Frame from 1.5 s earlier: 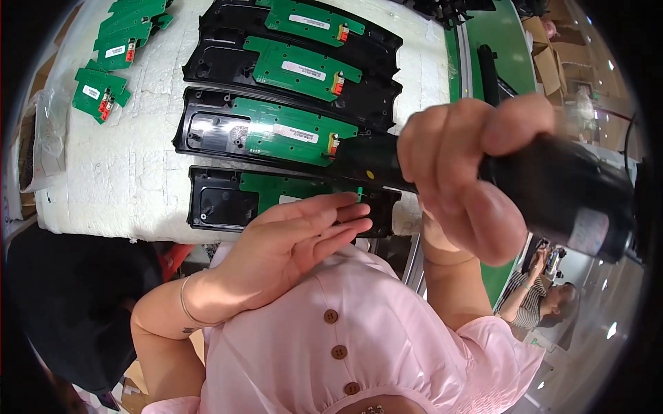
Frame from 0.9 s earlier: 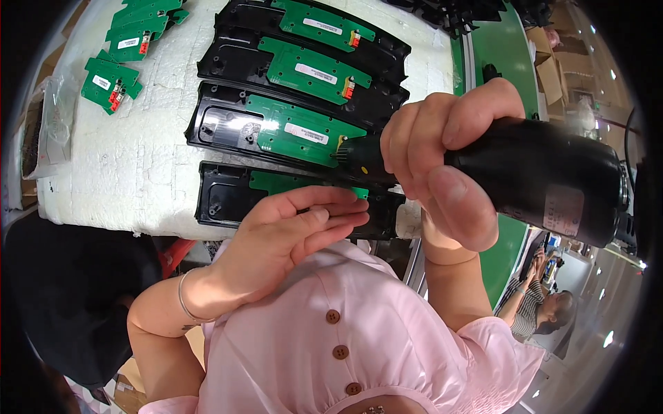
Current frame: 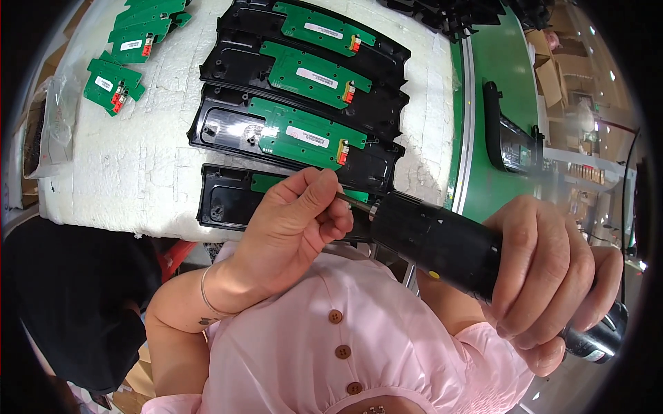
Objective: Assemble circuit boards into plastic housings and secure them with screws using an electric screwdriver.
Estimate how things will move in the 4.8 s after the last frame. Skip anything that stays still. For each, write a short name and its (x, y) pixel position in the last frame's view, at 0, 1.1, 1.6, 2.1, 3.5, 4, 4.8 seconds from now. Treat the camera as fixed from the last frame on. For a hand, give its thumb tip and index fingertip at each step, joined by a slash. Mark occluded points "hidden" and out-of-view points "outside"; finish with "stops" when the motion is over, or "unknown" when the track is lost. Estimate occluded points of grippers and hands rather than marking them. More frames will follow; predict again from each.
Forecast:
black electric screwdriver: (482, 264) (440, 162) (466, 254) (464, 244) (469, 227) (434, 178) (406, 56)
handful of small black screws: hidden (267, 209) hidden hidden hidden (302, 210) (267, 198)
left hand: (316, 172)/(331, 190) (293, 198)/(315, 191) (275, 179)/(302, 175) (267, 171)/(288, 184) (258, 171)/(282, 176) (300, 161)/(347, 168) (301, 183)/(318, 192)
right hand: (534, 362)/(572, 320) (367, 161)/(396, 89) (550, 383)/(598, 319) (552, 354)/(603, 288) unknown

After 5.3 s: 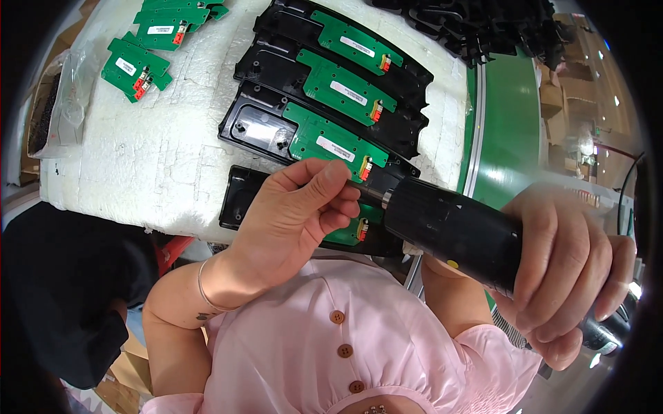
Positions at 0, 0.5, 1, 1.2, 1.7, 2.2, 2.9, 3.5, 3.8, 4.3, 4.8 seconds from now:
black electric screwdriver: (497, 253) (484, 111) (473, 86) (479, 104) (492, 242) (486, 242) (428, 35) (491, 210) (475, 305) (448, 280) (437, 282)
handful of small black screws: (322, 214) (339, 220) (325, 215) (318, 212) hidden hidden (317, 212) (319, 245) (319, 259) (321, 279) (295, 256)
left hand: (320, 167)/(341, 172) (336, 183)/(370, 185) (329, 179)/(351, 201) (322, 165)/(346, 184) (306, 158)/(327, 168) (298, 152)/(319, 165) (339, 206)/(358, 208) (296, 186)/(316, 178) (300, 205)/(325, 203) (324, 260)/(342, 261) (319, 251)/(331, 247)
right hand: (554, 343)/(599, 290) (481, 107)/(485, 42) (439, 82)/(435, 38) (475, 115)/(496, 64) (557, 356)/(601, 293) (545, 371)/(595, 302) outside (557, 311)/(620, 248) (523, 365)/(586, 313) (448, 297)/(483, 251) (405, 292)/(445, 247)

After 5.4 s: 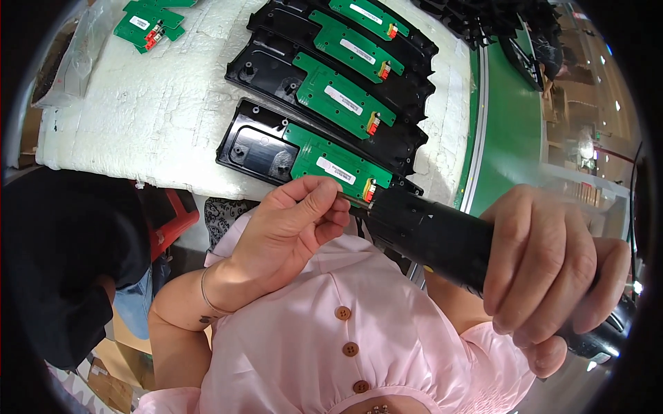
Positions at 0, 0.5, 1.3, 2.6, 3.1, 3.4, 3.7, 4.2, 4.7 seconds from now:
black electric screwdriver: (482, 257) (510, 167) (496, 97) (480, 100) (509, 211) (503, 226) (496, 215) (466, 49) (442, 26)
handful of small black screws: (320, 219) (334, 224) hidden (310, 209) (288, 180) (302, 186) (317, 192) hidden hidden
left hand: (318, 185)/(334, 187) (349, 201)/(370, 200) (346, 176)/(358, 185) (311, 174)/(349, 180) (311, 158)/(334, 155) (312, 154)/(335, 166) (318, 151)/(349, 161) (340, 196)/(363, 192) (330, 183)/(346, 172)
right hand: (545, 347)/(587, 297) (527, 196)/(554, 123) (476, 101)/(472, 48) (507, 125)/(522, 26) (595, 300)/(627, 223) (564, 334)/(613, 260) (570, 326)/(614, 250) outside (362, 5)/outside

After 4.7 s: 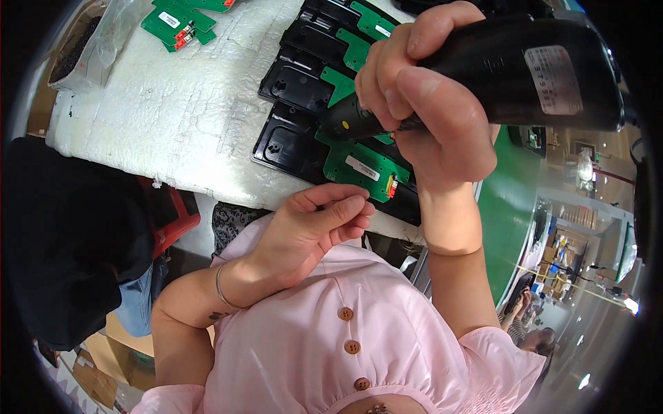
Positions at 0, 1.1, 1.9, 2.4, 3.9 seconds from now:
black electric screwdriver: (471, 83) (488, 193) (494, 257) (495, 243) (495, 276)
left hand: (348, 199)/(362, 190) (348, 218)/(374, 216) (337, 200)/(349, 197) (359, 200)/(383, 221) (375, 204)/(386, 212)
right hand: (418, 62)/(432, 27) (482, 206)/(498, 142) (531, 330)/(571, 291) (508, 292)/(545, 255) (523, 344)/(555, 313)

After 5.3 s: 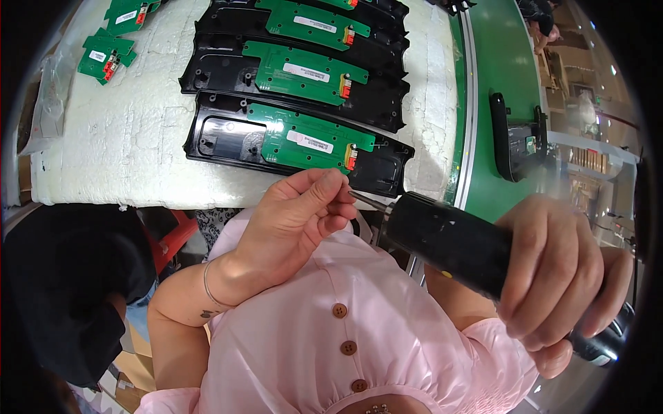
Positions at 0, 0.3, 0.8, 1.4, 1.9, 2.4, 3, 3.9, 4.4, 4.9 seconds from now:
black electric screwdriver: (497, 261) (482, 250) (492, 143) (493, 179) (492, 237) (491, 111) (502, 161) (518, 163) (517, 144) (533, 132)
handful of small black screws: hidden hidden hidden hidden hidden hidden (311, 197) (349, 202) (313, 169) (302, 173)
left hand: (326, 174)/(343, 180) (334, 168)/(356, 178) (342, 198)/(363, 197) (332, 174)/(343, 174) (341, 162)/(359, 172) (353, 201)/(373, 196) (345, 182)/(362, 180) (359, 175)/(380, 178) (311, 137)/(342, 129) (302, 135)/(332, 142)
right hand: (546, 356)/(586, 310) (529, 347)/(576, 297) (502, 152)/(512, 78) (554, 248)/(588, 188) (534, 349)/(590, 292) (496, 122)/(486, 43) (538, 193)/(587, 123) (530, 169)/(543, 118) (520, 148)/(527, 101) (562, 125)/(561, 87)

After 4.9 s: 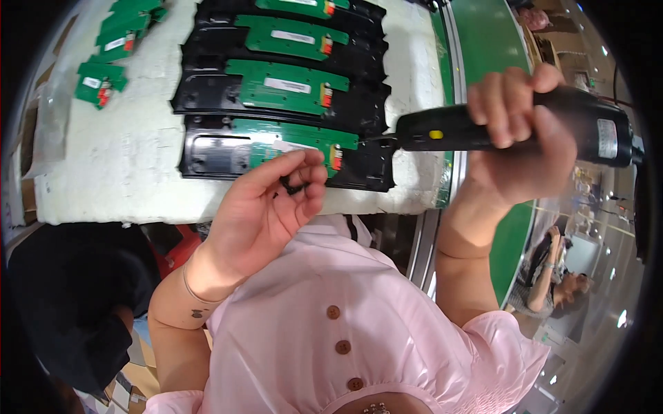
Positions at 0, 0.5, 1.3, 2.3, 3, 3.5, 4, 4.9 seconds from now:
black electric screwdriver: (508, 126) (460, 116) (454, 76) stops
black housing with green circuit board: (285, 148) (285, 148) (285, 144) (300, 92) (312, 129) (499, 135) (507, 230) (539, 222)
black housing with green circuit board: (286, 38) (286, 38) (286, 38) (310, 2) (314, 104) (507, 124) (509, 223) (544, 218)
handful of small black screws: (292, 185) (32, 135) hidden hidden hidden hidden hidden hidden
black housing panel with buttons: hidden hidden hidden hidden hidden hidden outside (280, 61)
black housing panel with buttons: hidden hidden hidden hidden hidden outside outside (275, 124)
right hand: (538, 115)/(533, 76) (468, 87)/(459, 84) (350, 172)/(341, 138) (312, 24)/outside (323, 138)/(299, 66) (508, 151)/(504, 129) (523, 226)/(516, 228) (328, 161)/(317, 106)

